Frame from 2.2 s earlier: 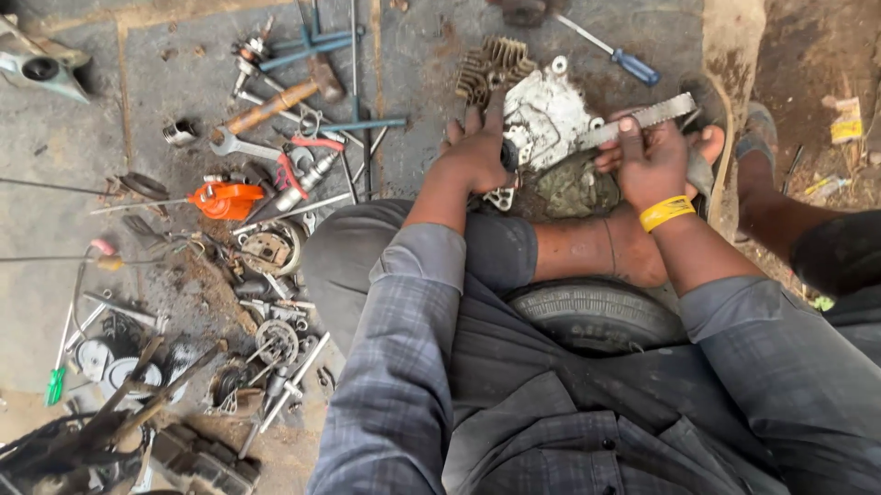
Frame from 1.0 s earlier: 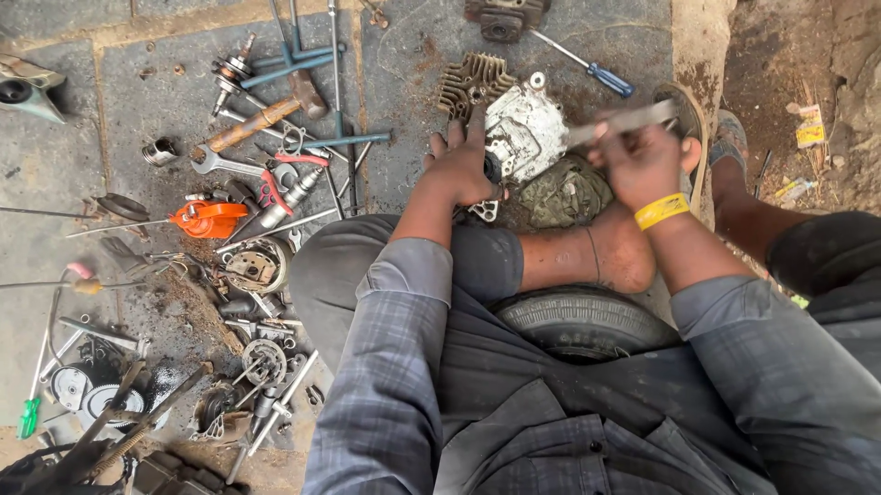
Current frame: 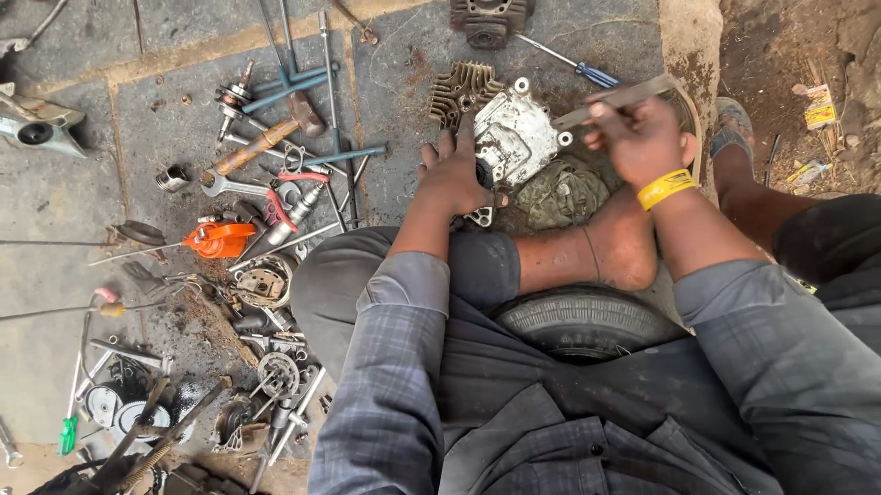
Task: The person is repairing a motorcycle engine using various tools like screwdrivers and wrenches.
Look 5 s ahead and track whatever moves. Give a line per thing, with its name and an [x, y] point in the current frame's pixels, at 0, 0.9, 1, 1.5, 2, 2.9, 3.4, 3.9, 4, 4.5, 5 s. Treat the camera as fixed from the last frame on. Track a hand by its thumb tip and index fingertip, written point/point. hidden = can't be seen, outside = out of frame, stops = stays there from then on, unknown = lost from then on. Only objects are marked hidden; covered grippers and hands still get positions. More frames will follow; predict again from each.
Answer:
flat metal scraper blade: [614, 102] [616, 155] [615, 159] [607, 162] [623, 163] [615, 148] [605, 164] [599, 153] [604, 151] [600, 152] [609, 149]
right hand: [604, 103]/[600, 99] [589, 152]/[606, 154] [590, 148]/[607, 147] [597, 138]/[596, 139] [581, 172]/[587, 158] [569, 157]/[569, 151] [565, 159]/[569, 154] [560, 157]/[566, 154] [563, 155]/[569, 153] [562, 153]/[570, 153] [562, 161]/[568, 161]

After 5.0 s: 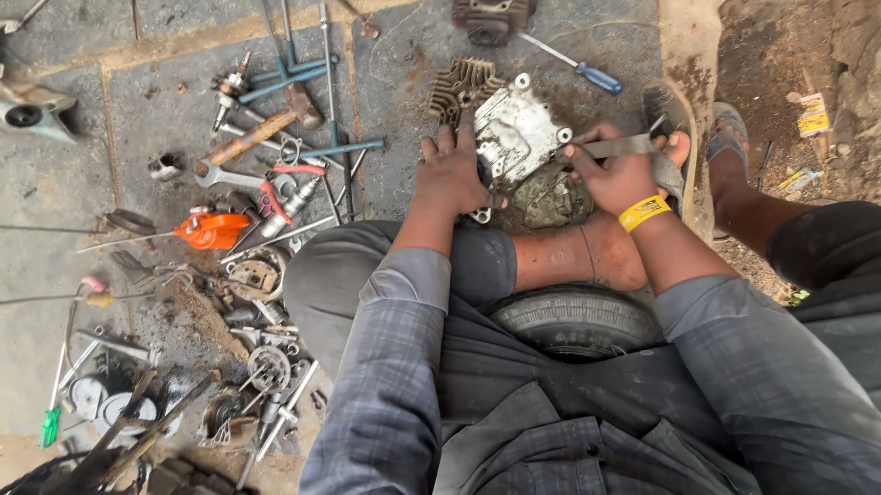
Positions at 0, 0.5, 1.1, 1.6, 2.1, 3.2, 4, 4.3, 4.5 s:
flat metal scraper blade: [613, 147] [589, 154] [560, 161] [533, 162] hidden [585, 126] [560, 131] [568, 154] [594, 132]
left hand: [504, 204]/[462, 105] [510, 195]/[463, 99] [526, 190]/[468, 100] [517, 202]/[461, 100] [518, 197]/[464, 100] stops
right hand: [565, 158]/[571, 158] [550, 154]/[558, 151] [539, 165]/[533, 163] [517, 188]/[524, 199] [557, 159]/[560, 149] [548, 128]/[553, 132] [540, 134]/[543, 135] [542, 155]/[555, 156] [556, 141]/[564, 133]

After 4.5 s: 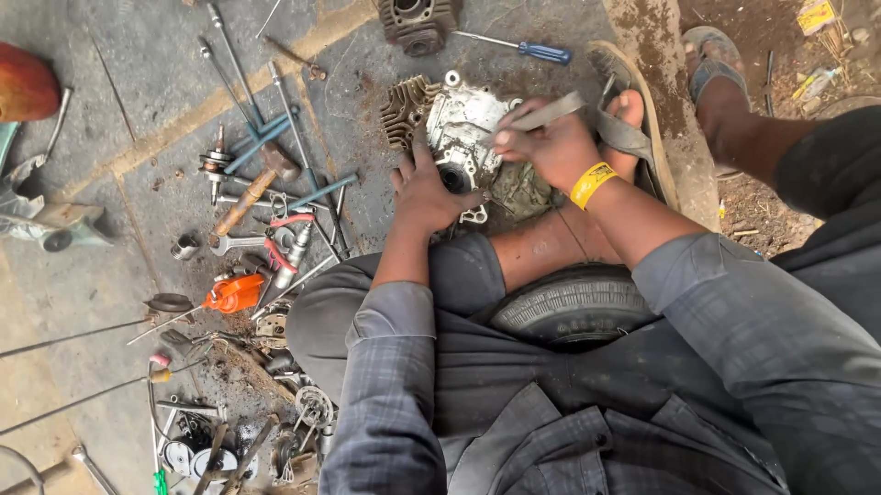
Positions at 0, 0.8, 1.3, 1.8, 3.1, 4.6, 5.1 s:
flat metal scraper blade: [540, 117] [529, 169] [512, 169] [512, 118] [524, 138] [528, 146] [511, 156]
right hand: [504, 138]/[510, 126] [490, 156]/[494, 159] [489, 153]/[508, 155] [490, 144]/[497, 131] [493, 155]/[504, 151] [494, 157]/[493, 162] [489, 161]/[492, 155]

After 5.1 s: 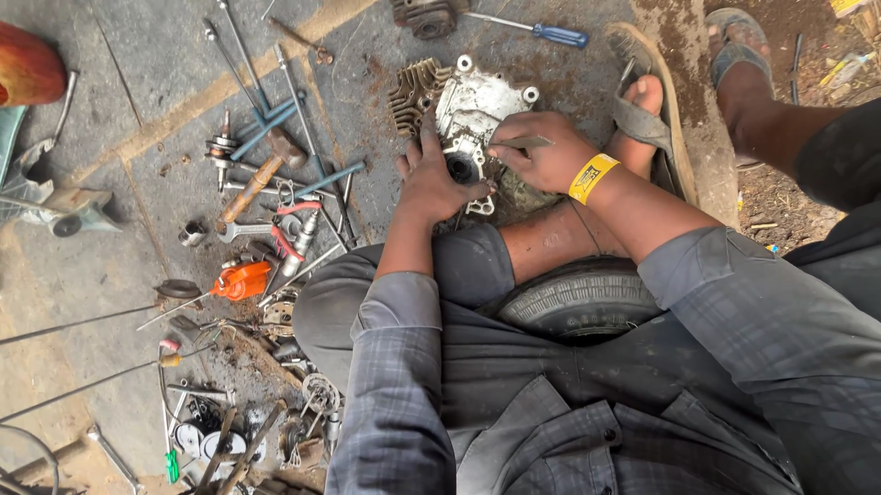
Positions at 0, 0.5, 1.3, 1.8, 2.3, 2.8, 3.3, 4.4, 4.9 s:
flat metal scraper blade: [520, 143] [531, 121] [539, 144] [538, 108] [543, 97] [523, 118] [503, 88] [512, 92] [555, 188]
left hand: [489, 194]/[424, 108] [489, 195]/[425, 109] [489, 196]/[425, 106] [497, 190]/[425, 105] [514, 189]/[422, 118] [514, 189]/[424, 117] [513, 183]/[426, 111] [514, 181]/[423, 110] [514, 176]/[459, 91]
right hand: [497, 149]/[501, 143] [501, 150]/[509, 148] [500, 150]/[505, 163] [505, 133]/[526, 136] [513, 118]/[512, 115] [498, 139]/[507, 145] [492, 142]/[497, 132] [491, 132]/[505, 134] [544, 202]/[532, 186]

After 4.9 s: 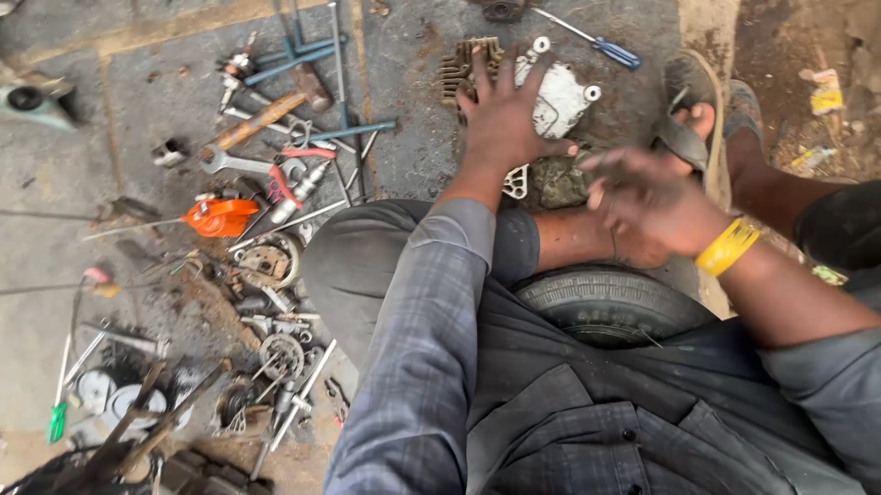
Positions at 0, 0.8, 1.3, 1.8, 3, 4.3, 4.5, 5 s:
flat metal scraper blade: [619, 176] [572, 181] [571, 184] [547, 206] [614, 156] [621, 128] [592, 124] [557, 152]
left hand: [567, 160]/[545, 58] [572, 117]/[549, 51] [572, 98]/[545, 44] [571, 98]/[551, 54] [564, 93]/[544, 48] [554, 177]/[474, 105] [558, 172]/[481, 114] [554, 184]/[487, 103]
right hand: [604, 186]/[595, 169] [556, 169]/[558, 166] [556, 183]/[555, 170] [557, 209]/[535, 181] [592, 168]/[574, 154] [610, 138]/[613, 121] [601, 138]/[611, 127] [573, 155]/[558, 139]

